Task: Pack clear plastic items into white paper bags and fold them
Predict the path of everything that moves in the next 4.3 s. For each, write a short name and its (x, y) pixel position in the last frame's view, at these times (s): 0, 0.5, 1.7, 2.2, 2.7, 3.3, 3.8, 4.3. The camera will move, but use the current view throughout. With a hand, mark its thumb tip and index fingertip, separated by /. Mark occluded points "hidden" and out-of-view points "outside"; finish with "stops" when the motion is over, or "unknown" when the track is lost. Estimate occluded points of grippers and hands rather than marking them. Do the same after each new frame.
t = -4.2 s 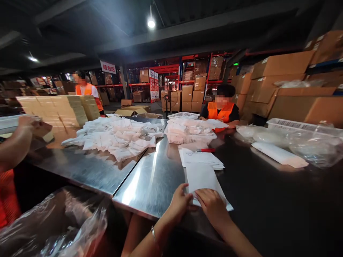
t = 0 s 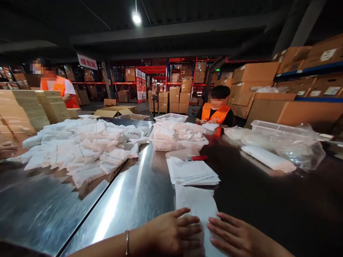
white paper bag: (198, 218) (201, 253) (207, 245) (191, 233) (205, 250) (210, 255) hidden hidden
left hand: (192, 253)/(200, 244) outside (184, 234)/(193, 222) (181, 229)/(175, 207) (202, 252)/(201, 235) (192, 248)/(194, 248) unknown
right hand: (224, 246)/(210, 241) outside (220, 242)/(213, 215) (206, 240)/(206, 218) (218, 234)/(211, 221) unknown

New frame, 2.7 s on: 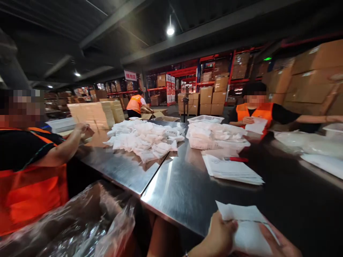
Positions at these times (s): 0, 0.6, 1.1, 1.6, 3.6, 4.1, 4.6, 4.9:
large clear bag of plastic items: (300, 142) (300, 142) (300, 142) (300, 142) (300, 142) (318, 141) (312, 141) (325, 151)
left hand: (241, 220)/(240, 215) (232, 219)/(234, 219) unknown

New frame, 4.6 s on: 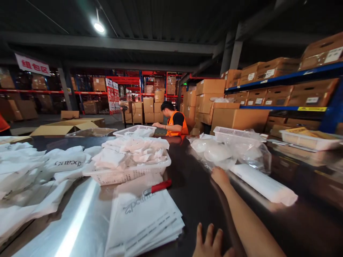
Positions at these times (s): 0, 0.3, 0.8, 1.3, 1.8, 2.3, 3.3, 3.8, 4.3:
large clear bag of plastic items: (212, 152) (224, 167) (244, 221) (230, 201) (221, 190) (218, 190) stops
clear round plastic item: hidden hidden hidden hidden hidden (208, 223) (185, 211) (171, 255) outside
white paper bag: hidden hidden hidden hidden hidden hidden (141, 231) outside (154, 232)
right hand: (209, 172)/(212, 172) (213, 188)/(215, 189) (246, 218)/(245, 204) (260, 213)/(250, 201) (242, 196)/(238, 192) (195, 232)/(191, 227) (184, 226)/(183, 216) (179, 249)/(175, 244) outside

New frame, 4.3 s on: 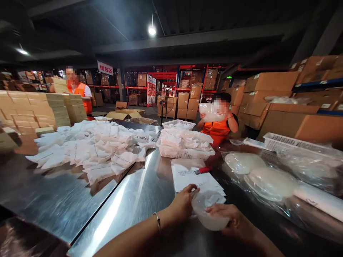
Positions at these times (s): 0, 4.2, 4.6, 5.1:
white paper bag: (206, 190) (224, 246) (225, 247) outside
left hand: (191, 205)/(202, 193) (194, 243)/(209, 225) outside/(224, 240) outside
right hand: (217, 226)/(211, 224) outside (239, 247)/(220, 235) outside

